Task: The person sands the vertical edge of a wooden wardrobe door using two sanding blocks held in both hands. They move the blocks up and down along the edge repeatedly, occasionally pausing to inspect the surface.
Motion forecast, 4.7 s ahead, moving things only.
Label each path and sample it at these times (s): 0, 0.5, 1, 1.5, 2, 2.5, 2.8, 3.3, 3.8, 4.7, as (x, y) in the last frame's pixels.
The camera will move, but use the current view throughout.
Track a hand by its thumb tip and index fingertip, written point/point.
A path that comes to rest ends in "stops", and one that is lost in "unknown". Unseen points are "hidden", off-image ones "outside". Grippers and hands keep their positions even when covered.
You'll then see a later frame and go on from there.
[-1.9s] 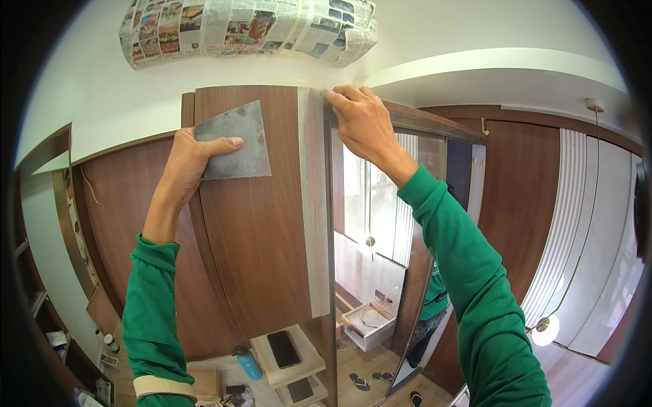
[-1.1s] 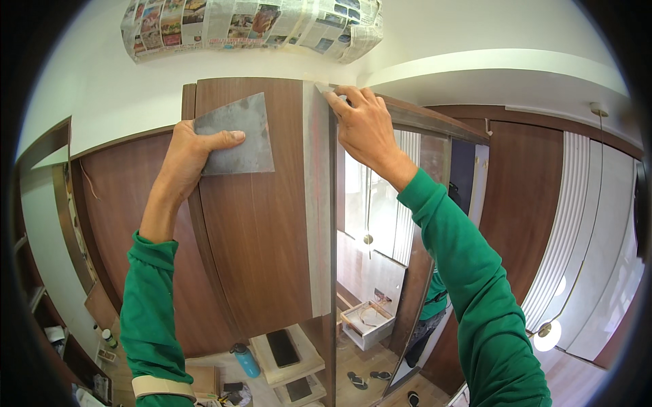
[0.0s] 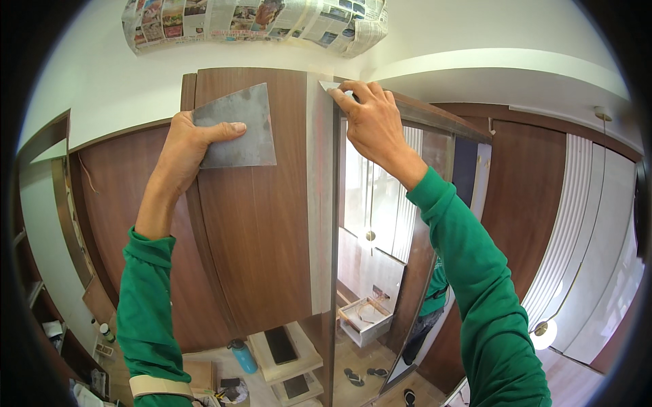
grey metal scraper blade: (239, 128) (240, 127) (238, 127) (238, 125) (235, 126) (230, 124) (238, 123) (311, 260) (364, 303) (322, 337)
grey metal scraper blade: (335, 89) (342, 105) (334, 102) (343, 145) (337, 92) (337, 163) (385, 277) (418, 326) (404, 318) (383, 333)
left hand: (243, 125)/(239, 118) (243, 123)/(240, 118) (242, 121)/(237, 117) (241, 120)/(235, 118) (237, 123)/(234, 121) (238, 120)/(233, 119) (240, 116)/(238, 119) (313, 254)/(309, 239) (369, 303)/(363, 290) (325, 339)/(321, 319)
right hand: (351, 109)/(332, 91) (359, 124)/(339, 106) (359, 122)/(333, 103) (361, 168)/(337, 148) (355, 105)/(333, 92) (365, 174)/(346, 162) (395, 283)/(383, 265) (424, 322)/(417, 307) (403, 326)/(402, 303) (389, 319)/(382, 312)

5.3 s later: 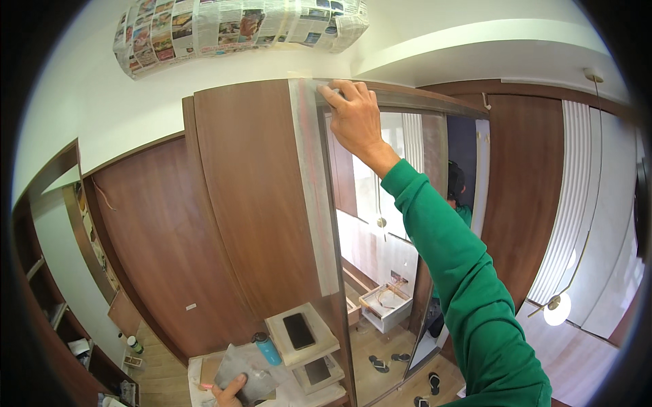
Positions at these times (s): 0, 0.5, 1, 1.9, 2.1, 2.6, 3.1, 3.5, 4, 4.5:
grey metal scraper blade: (242, 374) (236, 387) (243, 383) (261, 362) (280, 326) (319, 303) (333, 315) (260, 265) (237, 122) (235, 126)
grey metal scraper blade: (326, 88) (315, 87) (313, 83) (356, 222) (368, 302) (360, 320) (366, 320) (389, 279) (326, 191) (326, 186)
left hand: (240, 377)/(228, 361) (232, 388)/(228, 379) (238, 383)/(233, 373) (256, 358)/(252, 349) (272, 327)/(273, 319) (327, 309)/(322, 303) (346, 325)/(343, 318) (261, 274)/(253, 271) (232, 115)/(230, 116) (230, 121)/(230, 122)
right hand: (338, 105)/(320, 89) (329, 105)/(310, 92) (331, 95)/(315, 85) (362, 233)/(352, 219) (377, 292)/(370, 282) (372, 314)/(368, 306) (371, 311)/(369, 304) (395, 278)/(390, 264) (344, 203)/(332, 190) (348, 200)/(327, 186)

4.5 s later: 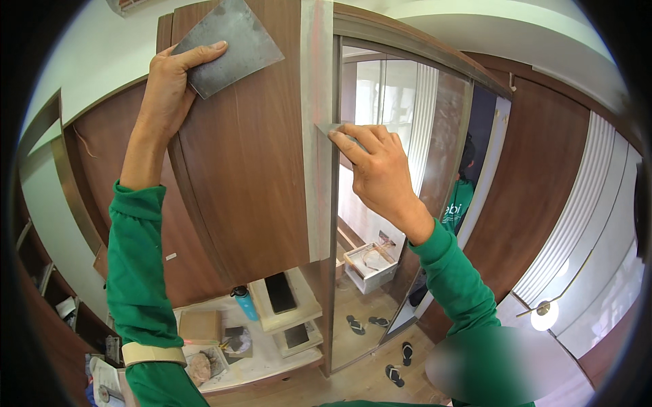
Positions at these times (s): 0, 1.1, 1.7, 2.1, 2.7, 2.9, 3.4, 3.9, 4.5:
grey metal scraper blade: (226, 48) (228, 51) (229, 52) (228, 50) (228, 49) (226, 48) (229, 48) (225, 51) (362, 310)
grey metal scraper blade: (334, 132) (342, 149) (348, 155) (340, 129) (345, 94) (339, 67) (341, 144) (372, 266) (412, 310)
left hand: (218, 41)/(220, 44) (218, 41)/(224, 44) (220, 45)/(222, 49) (219, 45)/(222, 47) (221, 46)/(224, 48) (219, 46)/(223, 47) (220, 45)/(222, 47) (212, 47)/(213, 45) (353, 304)/(356, 303)
right hand: (359, 154)/(335, 134) (368, 175)/(337, 154) (357, 182)/(334, 157) (364, 156)/(336, 134) (374, 122)/(349, 99) (358, 84)/(338, 69) (359, 171)/(331, 152) (375, 268)/(365, 248) (419, 309)/(414, 293)

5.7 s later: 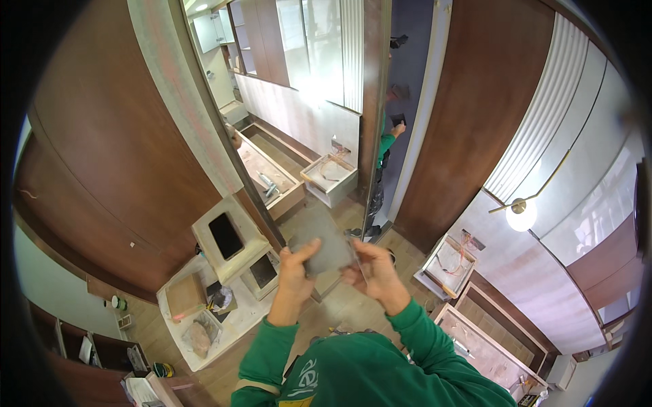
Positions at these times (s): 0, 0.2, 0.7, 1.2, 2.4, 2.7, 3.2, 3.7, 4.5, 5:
grey metal scraper blade: (319, 240) (316, 242) (293, 253) (270, 238) (274, 260) (234, 264) (190, 313) (191, 334) (197, 316) (199, 318)
grey metal scraper blade: (358, 259) (354, 254) (340, 242) (312, 248) (308, 260) (288, 266) (259, 277) (204, 255) (200, 243) (257, 276)
left hand: (313, 239)/(311, 226) (319, 244)/(315, 229) (291, 251)/(292, 241) (285, 241)/(275, 228) (270, 259)/(273, 249) (229, 262)/(230, 252) (182, 315)/(175, 303) (185, 337)/(178, 327) (193, 317)/(185, 308) (187, 319)/(186, 309)
right hand: (363, 238)/(348, 240) (345, 238)/(327, 241) (349, 233)/(341, 234) (324, 238)/(323, 234) (303, 270)/(292, 254) (294, 280)/(278, 270) (260, 271)/(247, 238) (209, 251)/(184, 207) (208, 242)/(187, 202) (254, 263)/(251, 250)

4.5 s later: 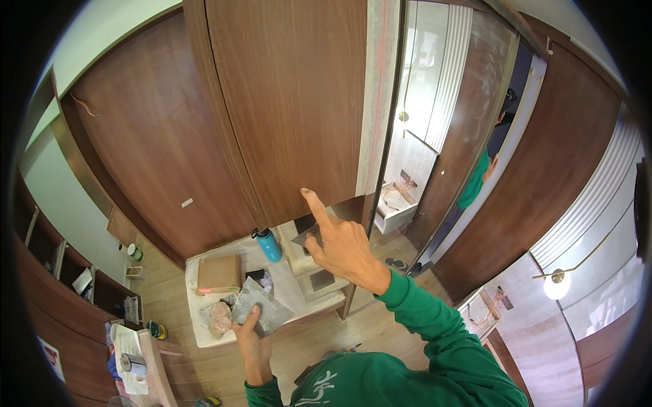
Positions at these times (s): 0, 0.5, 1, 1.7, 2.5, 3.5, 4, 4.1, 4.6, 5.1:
grey metal scraper blade: (260, 307) (261, 310) (295, 274) (329, 261) (342, 273) (325, 278) (340, 291) (343, 297) (354, 274) (367, 273)
grey metal scraper blade: (309, 237) (341, 284) (376, 279) (378, 278) (385, 276) (400, 276) (373, 281) (379, 276) (406, 265) (403, 288)
left hand: (256, 308)/(245, 295) (250, 308)/(247, 296) (300, 279)/(290, 262) (334, 267)/(322, 249) (358, 281)/(348, 265) (313, 262)/(329, 271) (349, 273)/(355, 288) (350, 284)/(351, 293) (347, 270)/(347, 263) (370, 271)/(361, 258)
right hand: (315, 238)/(309, 192) (343, 271)/(341, 257) (381, 269)/(380, 263) (394, 270)/(391, 261) (394, 267)/(398, 260) (410, 264)/(405, 259) (380, 262)/(369, 261) (388, 258)/(375, 255) (421, 265)/(412, 249) (409, 280)/(398, 261)

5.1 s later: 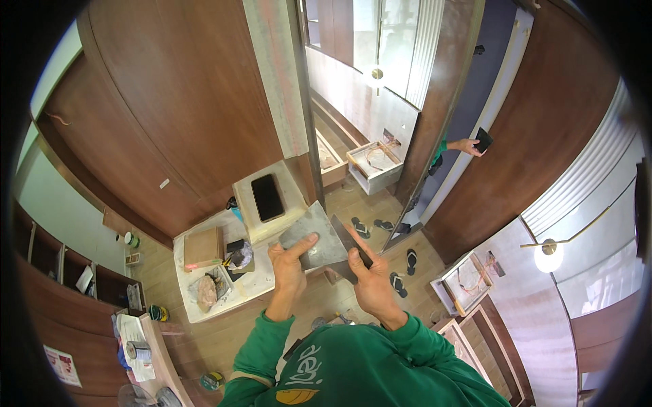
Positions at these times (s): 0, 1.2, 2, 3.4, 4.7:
grey metal scraper blade: (313, 239) (363, 270) (358, 258) (303, 239) (288, 242)
grey metal scraper blade: (347, 256) (384, 266) (386, 290) (347, 261) (330, 258)
left hand: (314, 237)/(307, 223) (366, 271)/(365, 259) (353, 251)/(353, 241) (307, 243)/(304, 237) (283, 231)/(286, 224)
right hand: (351, 248)/(344, 226) (371, 254)/(358, 250) (364, 256)/(352, 251) (360, 249)/(358, 248) (337, 270)/(329, 257)

